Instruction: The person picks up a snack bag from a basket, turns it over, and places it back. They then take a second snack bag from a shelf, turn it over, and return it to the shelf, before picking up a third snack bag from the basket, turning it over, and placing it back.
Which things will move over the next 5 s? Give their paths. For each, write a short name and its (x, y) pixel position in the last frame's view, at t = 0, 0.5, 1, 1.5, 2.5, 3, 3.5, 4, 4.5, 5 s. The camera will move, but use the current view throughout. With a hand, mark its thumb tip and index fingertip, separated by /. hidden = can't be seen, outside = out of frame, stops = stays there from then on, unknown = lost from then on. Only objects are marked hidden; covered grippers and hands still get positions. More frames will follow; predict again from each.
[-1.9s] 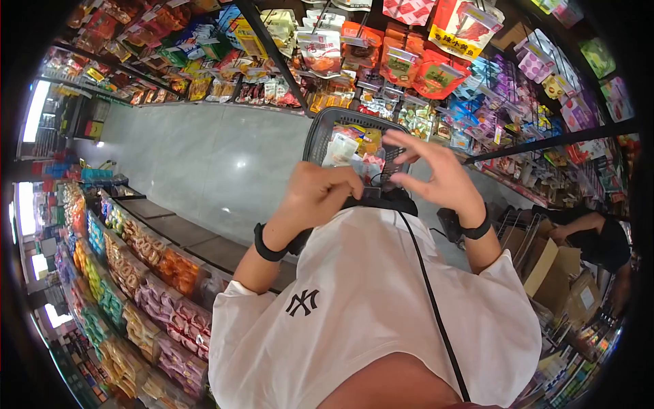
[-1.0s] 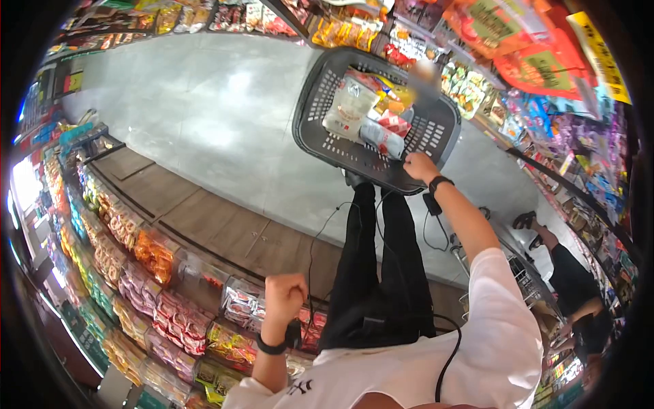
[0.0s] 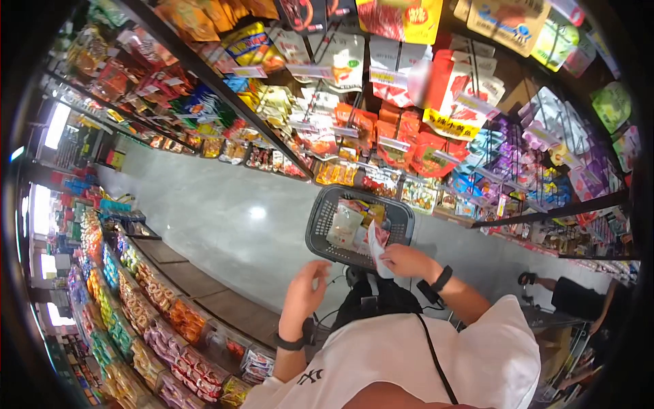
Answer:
white snack bag with red diamond pattern: (378, 251) (342, 293) (222, 290) (204, 280) (215, 140) (218, 137) (227, 144) (228, 135) (215, 136) (201, 168)
left hand: (323, 280)/(328, 265) (337, 294)/(333, 278) (204, 300)/(202, 296) (174, 287)/(175, 277) (194, 149)/(205, 138) (200, 137)/(211, 132) (207, 141)/(219, 137) (208, 134)/(220, 129) (198, 134)/(210, 131) (190, 160)/(200, 158)
right hand: (386, 263)/(385, 263) (355, 305)/(338, 299) (235, 304)/(226, 268) (216, 284)/(216, 271) (214, 146)/(224, 139) (211, 145)/(222, 143) (220, 153)/(231, 153) (223, 144)/(234, 143) (210, 145)/(220, 145) (195, 179)/(204, 182)

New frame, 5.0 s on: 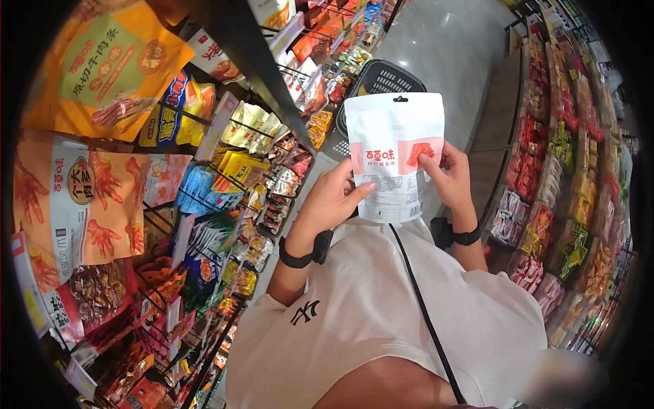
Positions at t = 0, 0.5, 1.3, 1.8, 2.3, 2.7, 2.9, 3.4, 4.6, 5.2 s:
white snack bag with red diamond pattern: (394, 157) (516, 190) (572, 199) (561, 116) (566, 82) (569, 72) (567, 65) (540, 20) outside outside
left hand: (371, 186)/(367, 169) (470, 199)/(467, 179) (540, 192)/(540, 182) (545, 123)/(538, 113) (549, 95)/(544, 90) (556, 90)/(552, 87) (546, 77)/(540, 69) (519, 39)/(503, 24) (464, 10)/(444, 1) outside
right hand: (419, 156)/(418, 148) (505, 186)/(502, 178) (557, 204)/(555, 198) (548, 128)/(545, 118) (549, 104)/(541, 78) (553, 101)/(543, 82) (545, 83)/(537, 76) (522, 38)/(514, 32) (457, 4)/(445, 0) outside

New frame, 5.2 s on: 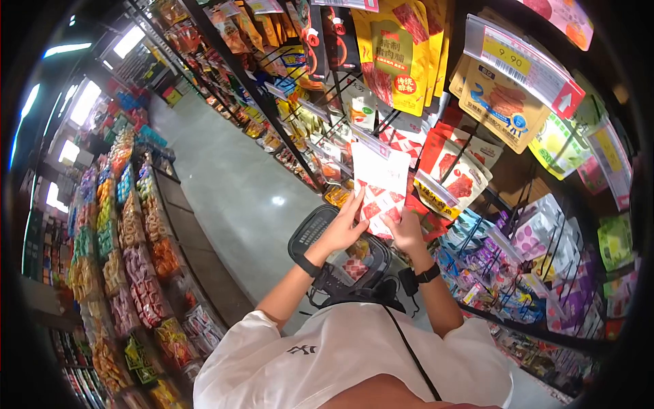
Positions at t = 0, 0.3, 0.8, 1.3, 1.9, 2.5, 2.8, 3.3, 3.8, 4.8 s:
white snack bag with red diamond pattern: (381, 187) (379, 176) (381, 174) (376, 176) (375, 176) (403, 155) (390, 149) stops
left hand: (367, 222)/(362, 189) (370, 213)/(359, 176) (370, 210)/(363, 172) (356, 213)/(355, 178) (359, 217)/(357, 182) (328, 240)/(334, 225) (290, 259)/(295, 246) (283, 301)/(289, 290) (314, 365)/(322, 356) (223, 369)/(228, 370)
right hand: (383, 217)/(389, 209) (382, 203)/(385, 190) (381, 199)/(385, 186) (381, 199)/(383, 190) (378, 200)/(383, 189) (401, 168)/(412, 163) (409, 173)/(418, 170) (412, 279)/(416, 271) (422, 353)/(421, 349) (225, 392)/(225, 379)

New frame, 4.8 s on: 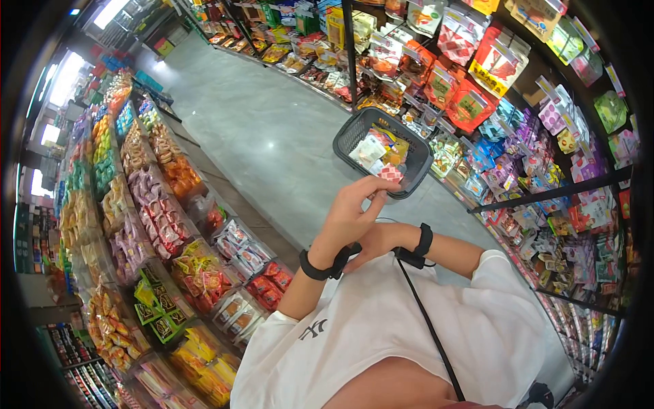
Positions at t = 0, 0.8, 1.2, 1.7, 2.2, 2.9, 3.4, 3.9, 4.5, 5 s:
left hand: (382, 194)/(395, 187) (333, 125)/(341, 120) (329, 77)/(337, 75) (330, 65)/(336, 66) (342, 131)/(338, 147) (342, 121)/(341, 136) (338, 115)/(328, 135) (340, 112)/(330, 131) (329, 102)/(327, 116) (305, 141)/(305, 145)
right hand: (348, 272)/(338, 257) (315, 191)/(307, 182) (347, 143)/(343, 142) (352, 125)/(349, 134) (344, 119)/(346, 131) (342, 115)/(346, 126) (349, 111)/(350, 125) (349, 113)/(353, 127) (361, 115)/(361, 129) (364, 147)/(370, 140)

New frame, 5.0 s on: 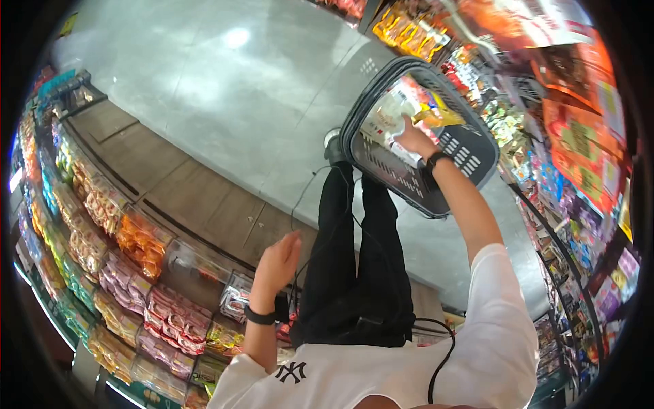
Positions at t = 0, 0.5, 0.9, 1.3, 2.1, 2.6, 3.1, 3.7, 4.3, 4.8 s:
cream roasted chicken wing snack bag: (388, 119) (387, 114) (414, 149) (457, 387) outside outside (510, 402) (518, 392) (545, 375) (554, 371)
left hand: (298, 242)/(298, 233) (299, 231)/(300, 225) (273, 290)/(274, 265) (353, 397)/(355, 365) outside outside (507, 403)/(512, 392) (518, 392)/(520, 384) (546, 372)/(547, 365) (547, 374)/(555, 366)
right hand: (395, 139)/(404, 115) (393, 115)/(392, 118) (446, 169)/(447, 167) (482, 375)/(484, 371) outside outside (496, 401)/(496, 397) (507, 393)/(507, 389) (536, 378)/(534, 375) (544, 370)/(552, 362)

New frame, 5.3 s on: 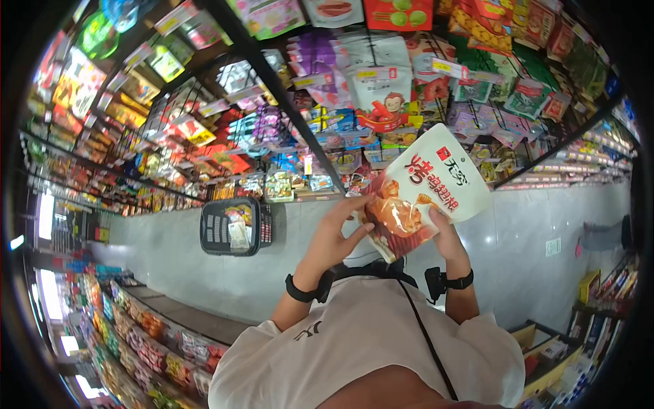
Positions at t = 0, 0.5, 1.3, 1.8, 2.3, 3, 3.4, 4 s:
cream roasted chicken wing snack bag: (421, 194) (305, 260) (206, 281) (181, 243) (156, 259) (122, 259) (111, 243) (104, 225)
left hand: (374, 232)/(368, 195) (284, 303)/(266, 271) (215, 312)/(209, 305) (189, 271)/(187, 268) (167, 280)/(168, 282) (127, 279)/(126, 277) (114, 261)/(112, 259) (106, 245)/(106, 239)
right hand: (430, 209)/(419, 196) (319, 263)/(313, 250) (211, 294)/(210, 286) (183, 255)/(182, 246) (156, 264)/(154, 259) (124, 260)/(125, 256) (111, 236)/(115, 237) (104, 219)/(106, 217)

